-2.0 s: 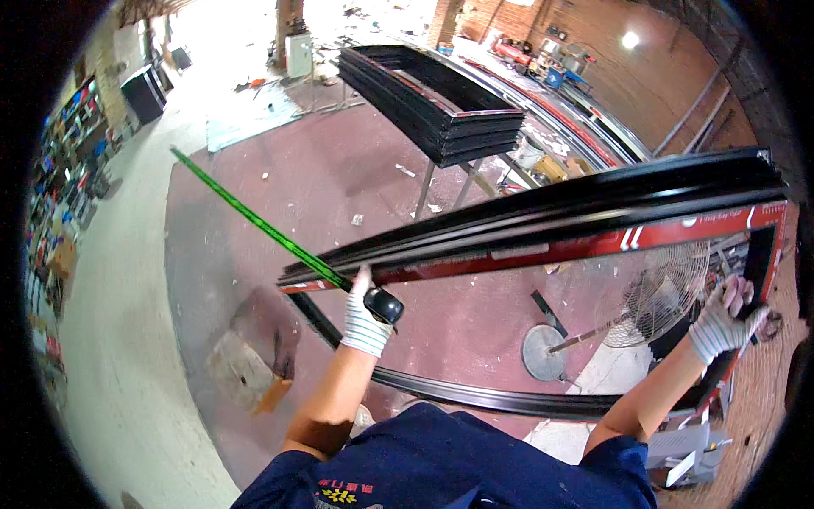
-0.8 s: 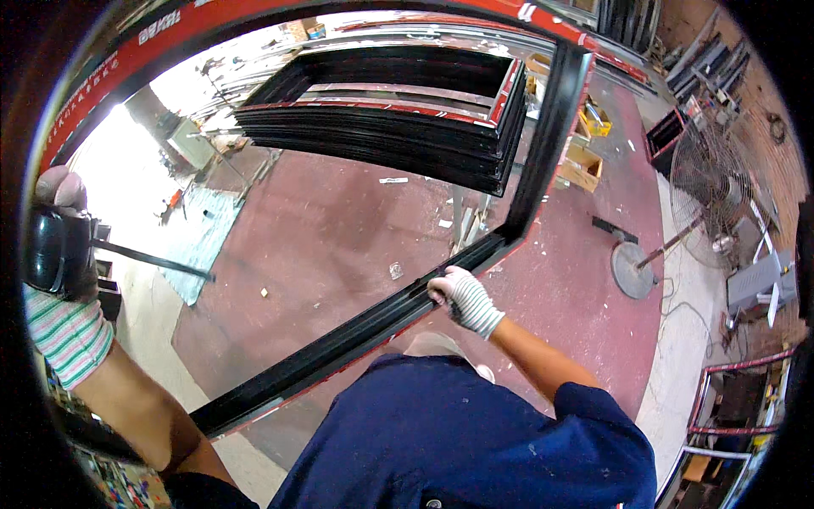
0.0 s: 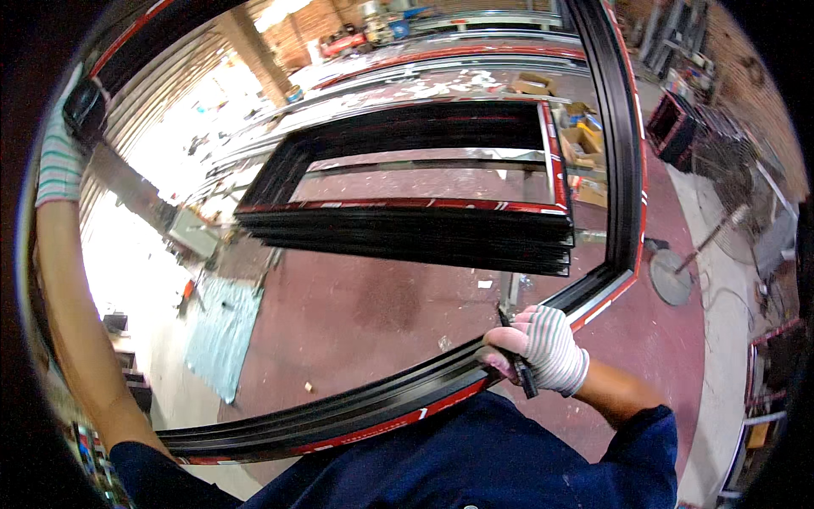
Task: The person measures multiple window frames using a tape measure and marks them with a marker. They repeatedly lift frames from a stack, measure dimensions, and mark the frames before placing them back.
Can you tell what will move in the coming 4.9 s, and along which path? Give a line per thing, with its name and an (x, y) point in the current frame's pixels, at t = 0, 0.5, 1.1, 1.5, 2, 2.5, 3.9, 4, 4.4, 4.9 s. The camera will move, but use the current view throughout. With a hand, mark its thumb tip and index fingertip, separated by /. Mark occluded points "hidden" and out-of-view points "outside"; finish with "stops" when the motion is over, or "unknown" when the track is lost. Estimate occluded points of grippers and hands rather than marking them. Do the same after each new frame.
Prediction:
black window frame with red film: (375, 407) (355, 286) (372, 221) (383, 242) (416, 244) (367, 220) (341, 185) stops
tape measure with green blade: (85, 109) (225, 61) (351, 92) (372, 112) (356, 111) (357, 123) (270, 478) (271, 482) (267, 491) (231, 425)
black marker pen: (519, 356) (437, 254) (415, 197) (426, 189) (420, 196) (441, 186) (328, 316) (320, 339) (272, 348) (225, 293)
right hand: (485, 357)/(494, 343) (413, 248)/(425, 240) (400, 191)/(409, 194) (409, 180)/(422, 188) (400, 209)/(424, 191) (422, 194)/(435, 177) (324, 312)/(315, 296) (317, 334)/(306, 320) (269, 354)/(261, 344) (220, 299)/(210, 281)

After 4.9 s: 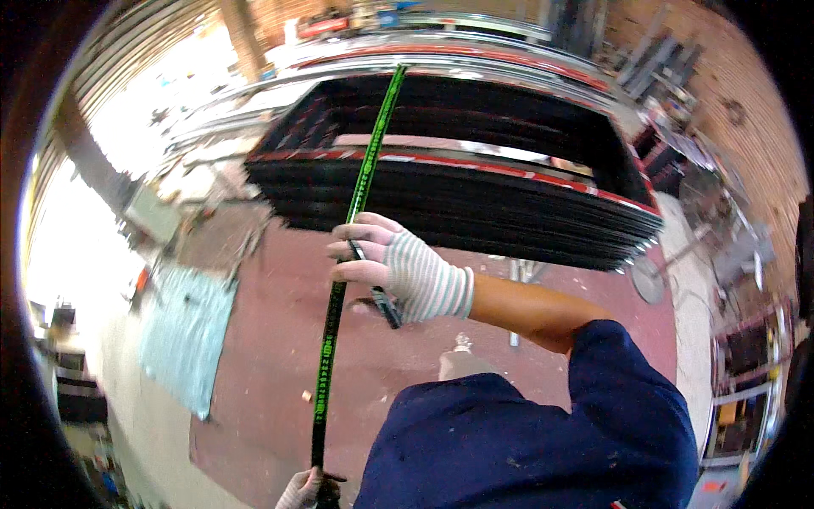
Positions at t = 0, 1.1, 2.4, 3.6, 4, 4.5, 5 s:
tape measure with green blade: (327, 491) (492, 178) (352, 170) (351, 171) (351, 172) (351, 172) (344, 171)
black marker pen: (379, 295) (570, 181) (541, 145) (481, 150) stops
left hand: (317, 466)/(341, 478) (345, 155)/(329, 159) (346, 160)/(327, 165) (345, 162)/(329, 164) stops
right hand: (354, 307)/(340, 275) (552, 179)/(567, 164) (520, 145)/(525, 147) (459, 153)/(460, 156) stops

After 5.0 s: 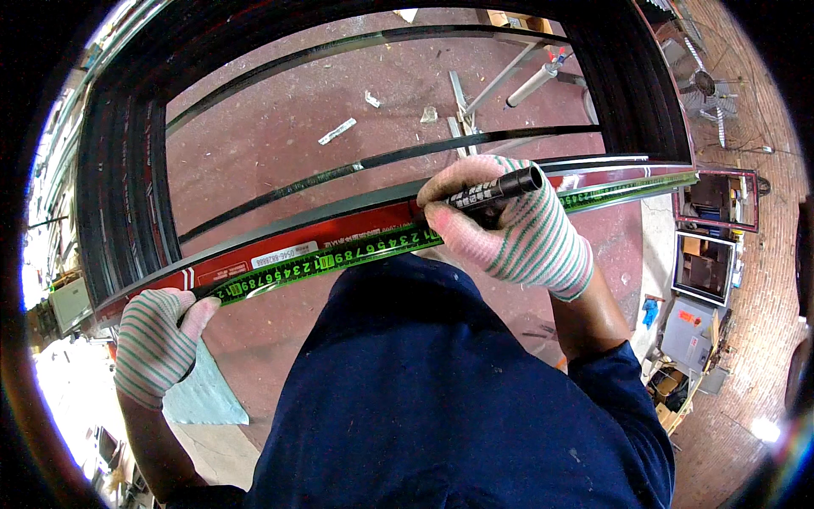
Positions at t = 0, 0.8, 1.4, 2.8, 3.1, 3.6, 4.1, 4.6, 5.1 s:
black window frame with red film: (369, 227) (369, 227) (369, 227) (369, 227) (369, 227) (393, 197) (408, 185) (403, 175) (407, 170)
tape measure with green blade: (210, 295) (204, 407) (403, 327) (649, 188) (650, 190) (650, 170) (646, 168) (644, 160) (646, 160)
black marker pen: (491, 191) (708, 330) (470, 300) (646, 184) (648, 189) (669, 177) (664, 181) (660, 172) (660, 172)
left hand: (204, 301)/(187, 326) (237, 372)/(240, 394) (300, 178)/(359, 170) (122, 288)/(144, 310) (120, 284)/(141, 306) (283, 257)/(233, 200) (278, 241)/(223, 202) (276, 230)/(223, 193) (273, 229)/(222, 190)
right hand: (435, 217)/(435, 202) (710, 318)/(748, 287) (395, 374)/(389, 195) (623, 176)/(635, 164) (623, 181)/(637, 169) (640, 163)/(646, 158) (635, 160)/(644, 158) (633, 150)/(642, 146) (635, 149)/(642, 146)

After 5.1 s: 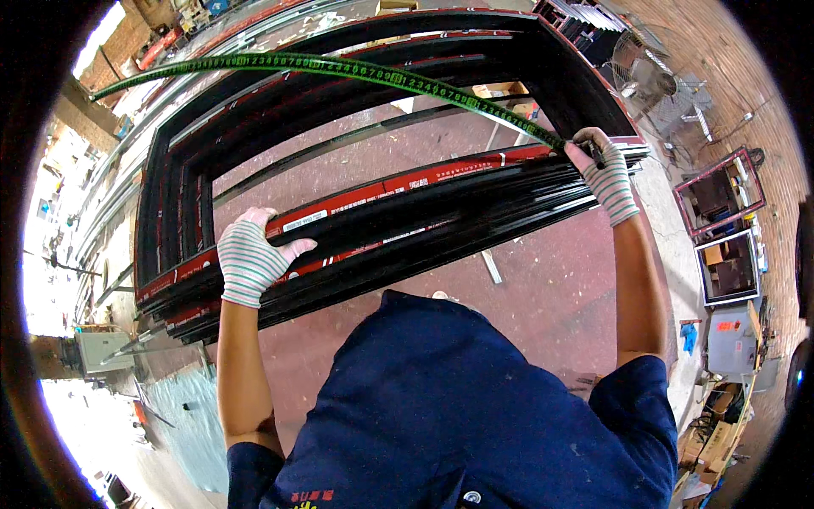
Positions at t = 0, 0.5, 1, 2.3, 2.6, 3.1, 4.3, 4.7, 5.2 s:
black window frame with red film: (394, 193) (441, 166) (443, 152) (390, 169) stops
tape measure with green blade: (581, 150) (567, 165) (563, 156) (708, 392) (665, 407) (569, 406) (334, 388) (274, 353) (262, 331)
black marker pen: (596, 154) (575, 172) (568, 165) (713, 401) (673, 409) (580, 393) (598, 242) (583, 203) (586, 193)
left hand: (306, 244)/(272, 215) (296, 237)/(264, 206) (298, 236)/(260, 206) (490, 328)/(494, 319) (562, 309)/(554, 285) (565, 301)/(563, 307) (352, 343)/(338, 368) (302, 310)/(284, 336) (295, 291)/(282, 306)
right hand: (568, 145)/(575, 141) (559, 159)/(570, 156) (552, 154)/(564, 151) (706, 381)/(714, 380) (660, 398)/(665, 394) (566, 388)/(564, 385) (594, 221)/(577, 224) (574, 186)/(568, 194) (574, 180)/(569, 187)

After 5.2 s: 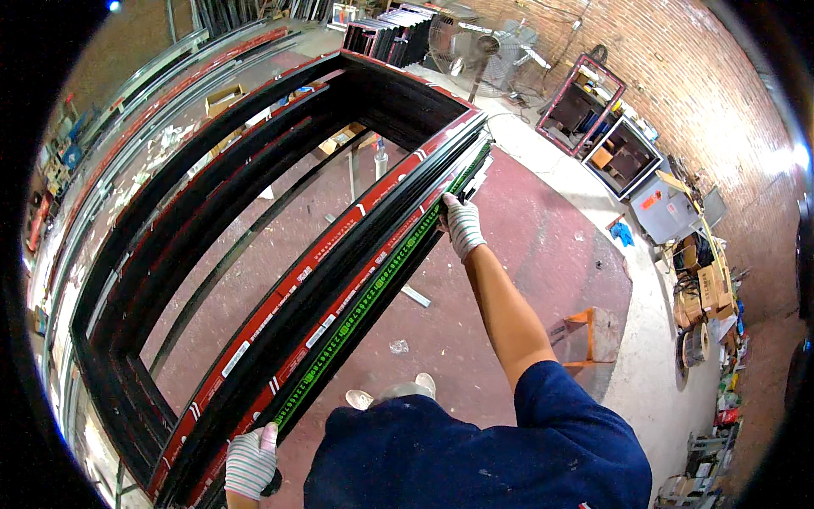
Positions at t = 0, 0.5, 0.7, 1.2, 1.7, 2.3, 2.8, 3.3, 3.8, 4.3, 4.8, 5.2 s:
tape measure with green blade: (268, 477) (273, 426) (270, 422) (296, 489) (423, 477) (440, 401) (444, 387) (465, 270) (434, 250) (437, 230) (459, 246) (489, 301)
black marker pen: (462, 197) (457, 216) (455, 216) (468, 215) (464, 277) (451, 367) (448, 339) (450, 296) (452, 253) (452, 214) (471, 235) (491, 287)
left hand: (270, 428)/(268, 445) (266, 419)/(265, 440) (265, 416)/(262, 439) (307, 441)/(301, 459) (396, 441)/(423, 453) (389, 387)/(416, 379) (247, 431)/(283, 408) (198, 491)/(214, 482) (196, 492)/(211, 488) (191, 491)/(213, 497) outside/(192, 507) (161, 455)/(181, 450)
right hand: (445, 191)/(444, 200) (451, 188)/(453, 197) (448, 187)/(451, 197) (463, 177)/(465, 190) (494, 224)/(430, 236) (446, 389)/(420, 364) (454, 364)/(432, 341) (480, 233)/(480, 222) (456, 224)/(454, 209) (439, 226)/(443, 215) (452, 247)/(454, 232) (475, 303)/(481, 289)

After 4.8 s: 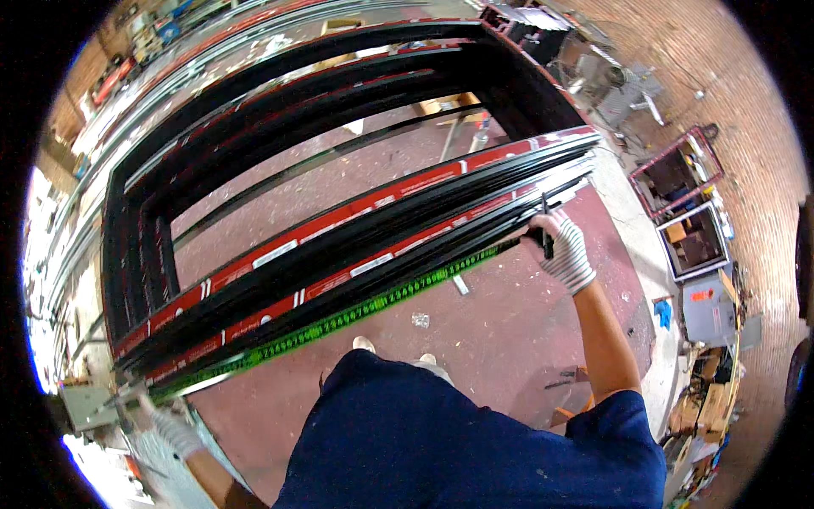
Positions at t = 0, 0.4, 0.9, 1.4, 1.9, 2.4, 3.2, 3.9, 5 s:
black window frame with red film: (337, 223) (337, 223) (360, 184) (391, 182) (452, 129) (452, 129) hidden hidden hidden
tape measure with green blade: (539, 238) (548, 302) (542, 369) (548, 386) (544, 424) (593, 390) (657, 315) (685, 245) (686, 171)
black marker pen: (548, 235) (547, 294) (546, 374) (554, 387) (537, 430) (584, 398) (648, 377) (689, 279) (690, 199)
left hand: (139, 389)/(149, 386) (142, 322)/(166, 325) (301, 270)/(264, 226) (304, 289)/(262, 244) (503, 359)/(515, 338) (606, 370)/(599, 368) (668, 307)/(664, 314) (689, 241)/(687, 245) (690, 172)/(685, 175)
right hand: (526, 239)/(535, 225) (525, 303)/(537, 291) (531, 362)/(540, 361) (543, 374)/(547, 376) (546, 412)/(544, 414) (595, 383)/(591, 380) (649, 368)/(648, 372) (688, 277)/(688, 278) (691, 197)/(689, 199)

